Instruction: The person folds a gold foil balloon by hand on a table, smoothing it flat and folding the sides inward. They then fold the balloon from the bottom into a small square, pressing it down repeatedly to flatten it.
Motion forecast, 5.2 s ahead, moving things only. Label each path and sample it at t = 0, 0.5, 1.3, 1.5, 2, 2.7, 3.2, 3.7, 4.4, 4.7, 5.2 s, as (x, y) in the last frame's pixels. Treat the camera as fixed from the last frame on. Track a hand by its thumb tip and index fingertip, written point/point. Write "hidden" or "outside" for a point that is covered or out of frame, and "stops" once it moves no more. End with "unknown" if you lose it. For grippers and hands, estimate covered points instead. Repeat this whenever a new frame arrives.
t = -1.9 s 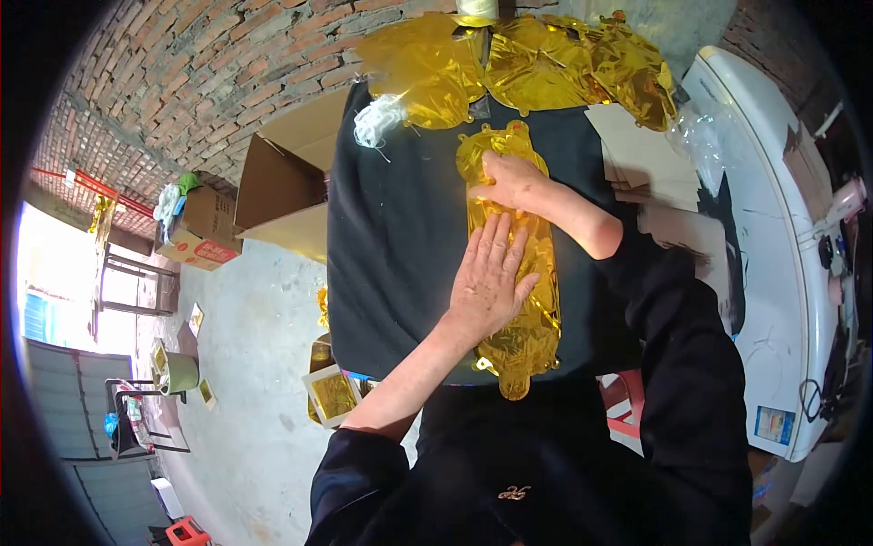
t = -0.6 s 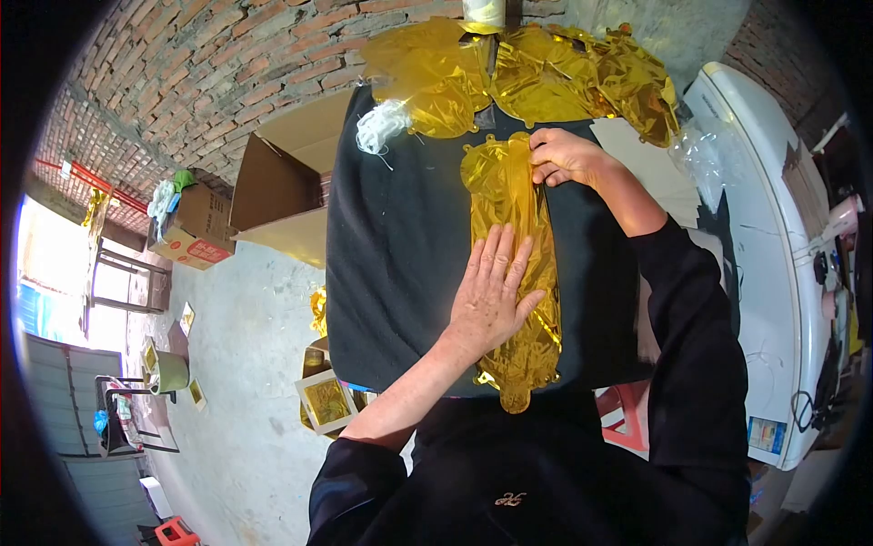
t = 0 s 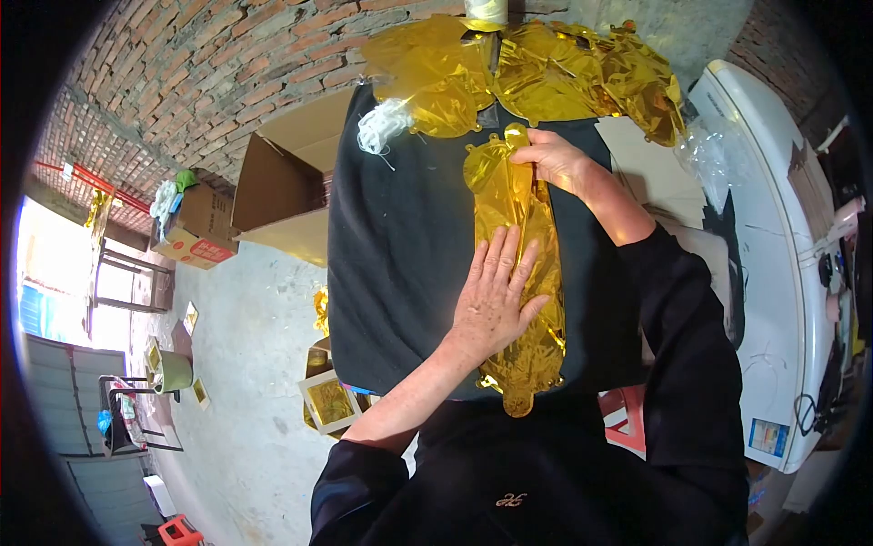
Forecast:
gold foil balloon: (518, 269) (519, 270) (522, 271) (520, 271) (519, 271) (524, 278) (521, 284) (520, 284) (519, 297) (520, 336) (521, 335)
left hand: (546, 298)/(532, 240) (547, 298)/(535, 241) (546, 297)/(532, 250) (547, 296)/(534, 245) (547, 295)/(534, 245) (537, 287)/(529, 240) (527, 281)/(525, 240) (518, 272)/(524, 235) (514, 299)/(526, 263) (516, 347)/(528, 307) (517, 347)/(528, 307)
right hand: (505, 153)/(497, 145) (514, 155)/(511, 134) (506, 251)/(488, 207) (510, 226)/(493, 184) (515, 187)/(506, 148) (558, 266)/(537, 231) (557, 388)/(538, 337) (533, 387)/(520, 351) (536, 384)/(526, 367) (536, 431)/(522, 418) (548, 385)/(530, 370)

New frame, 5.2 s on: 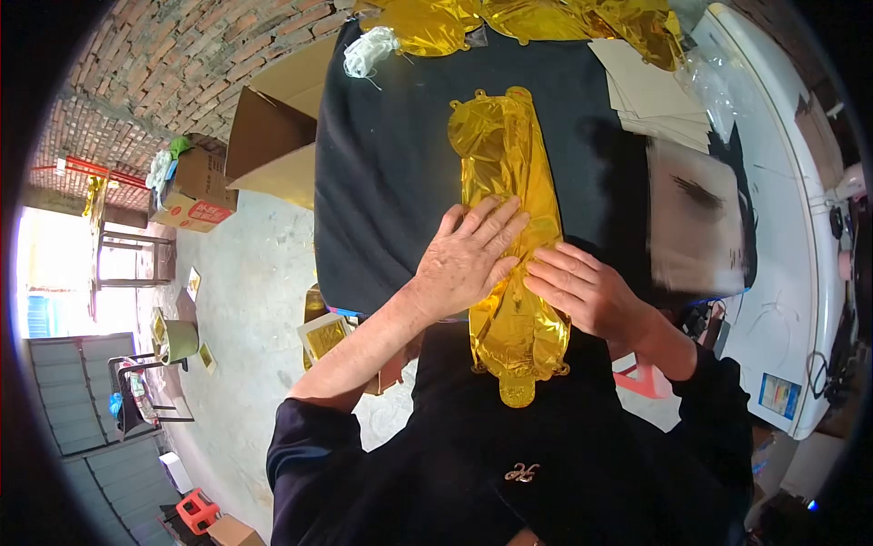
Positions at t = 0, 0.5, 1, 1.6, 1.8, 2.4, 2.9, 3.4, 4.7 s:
gold foil balloon: (517, 243) (515, 243) (514, 242) (511, 243) (512, 239) (518, 153) (515, 152) (512, 139) (509, 139)
left hand: (514, 258)/(524, 214) (502, 253)/(524, 211) (462, 265)/(506, 219) (466, 287)/(498, 248) (473, 261)/(498, 237) (473, 200)/(471, 197) (479, 213)/(468, 178) (477, 205)/(467, 179) (503, 192)/(502, 142)
right hand: (549, 300)/(529, 280) (542, 284)/(520, 262) (536, 288)/(519, 259) (535, 286)/(519, 254) (535, 277)/(519, 245) (531, 173)/(516, 179) (535, 161)/(521, 173) (527, 140)/(516, 155) (520, 142)/(516, 158)

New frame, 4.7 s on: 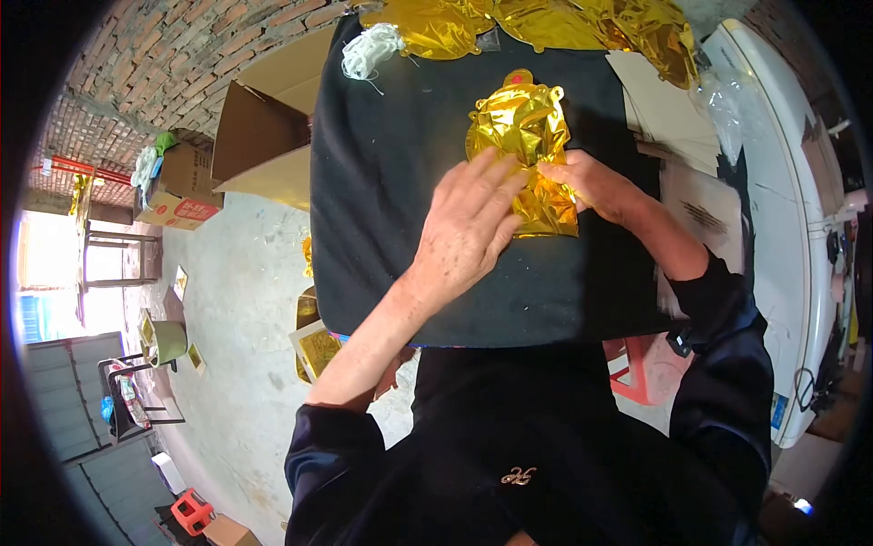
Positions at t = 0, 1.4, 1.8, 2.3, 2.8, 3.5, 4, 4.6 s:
gold foil balloon: (525, 161) (528, 166) (529, 167) (526, 163) (524, 161) (521, 165) (521, 165) (561, 98)
left hand: (519, 222)/(522, 170) (534, 265)/(538, 188) (534, 266)/(543, 196) (534, 263)/(542, 197) (531, 245)/(519, 170) (494, 158)/(456, 129) (523, 136)/(501, 122) (545, 85)/(536, 54)
right hand: (535, 163)/(527, 177) (581, 221)/(588, 194) (567, 231)/(582, 200) (533, 227)/(540, 169) (521, 234)/(541, 168) (516, 231)/(538, 165) (521, 230)/(540, 164) (565, 200)/(592, 131)

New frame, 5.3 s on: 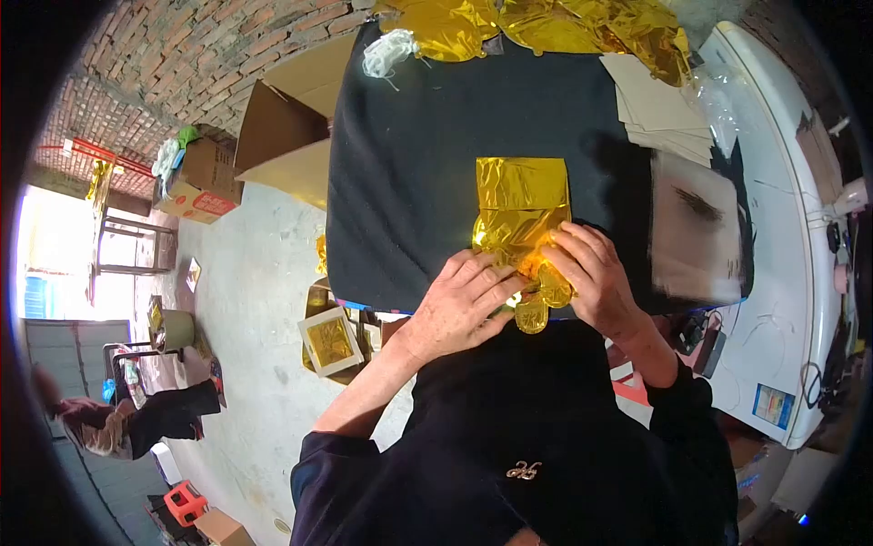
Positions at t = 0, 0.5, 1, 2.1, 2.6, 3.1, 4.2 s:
left hand: (504, 313)/(519, 283) (469, 254)/(475, 231) (479, 234)/(483, 196) (528, 207)/(529, 163) (488, 212)/(494, 167) (475, 256)/(476, 237) (496, 329)/(529, 266)
right hand: (568, 273)/(549, 247) (577, 284)/(549, 251) (557, 278)/(553, 213) (535, 230)/(545, 169) (553, 292)/(557, 216) (553, 305)/(551, 229) (567, 322)/(555, 256)

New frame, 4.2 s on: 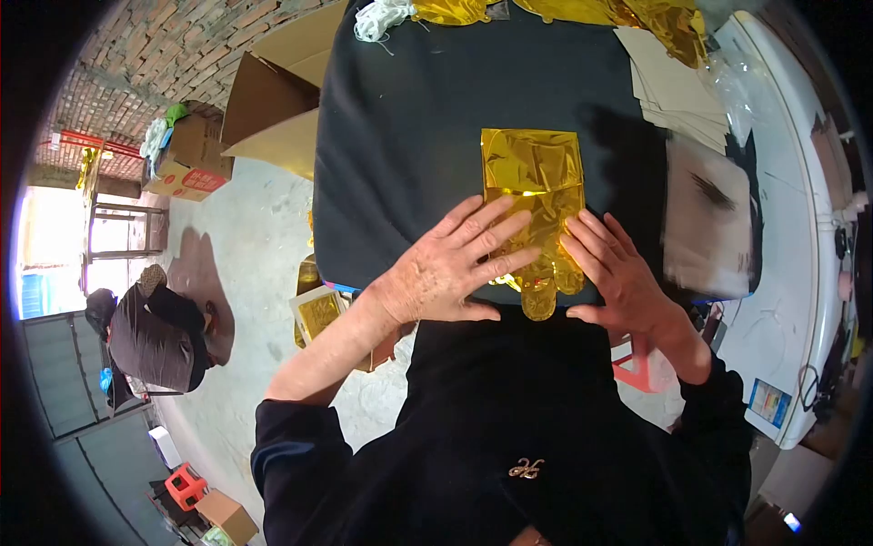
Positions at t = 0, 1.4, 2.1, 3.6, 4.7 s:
gold foil balloon: (533, 216) (529, 225) (529, 218) (528, 191) (526, 186)
left hand: (497, 316)/(536, 250) (472, 264)/(519, 245) (483, 255)/(519, 233) (497, 222)/(486, 182) (544, 268)/(560, 205)
right hand: (573, 310)/(564, 240) (567, 271)/(558, 245) (573, 252)/(557, 231) (569, 209)/(580, 212) (564, 207)/(571, 207)

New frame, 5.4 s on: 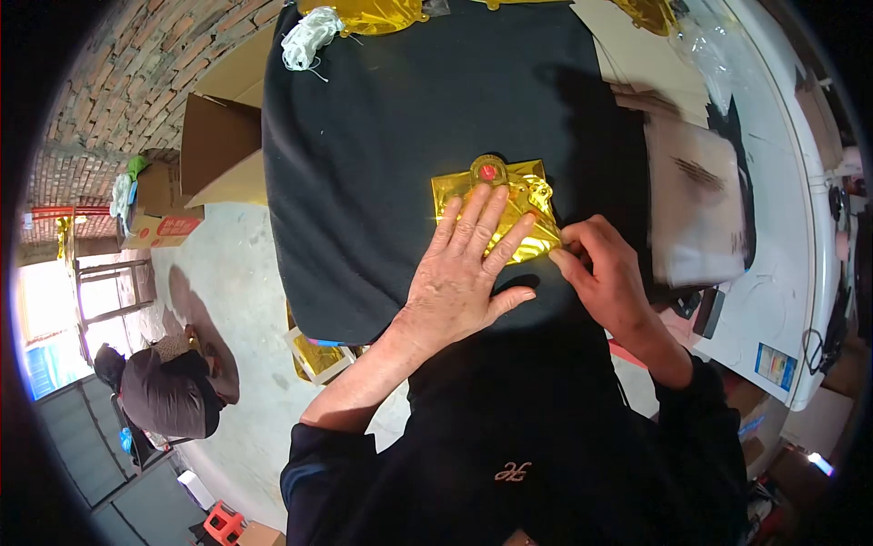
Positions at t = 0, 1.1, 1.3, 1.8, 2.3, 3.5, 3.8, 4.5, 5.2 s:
right hand: (556, 250)/(566, 241) (496, 289)/(508, 194) (497, 283)/(517, 188) (499, 276)/(515, 191) (501, 274)/(514, 189) (512, 271)/(510, 189) (509, 277)/(511, 190) (508, 271)/(501, 195) (504, 277)/(504, 196)

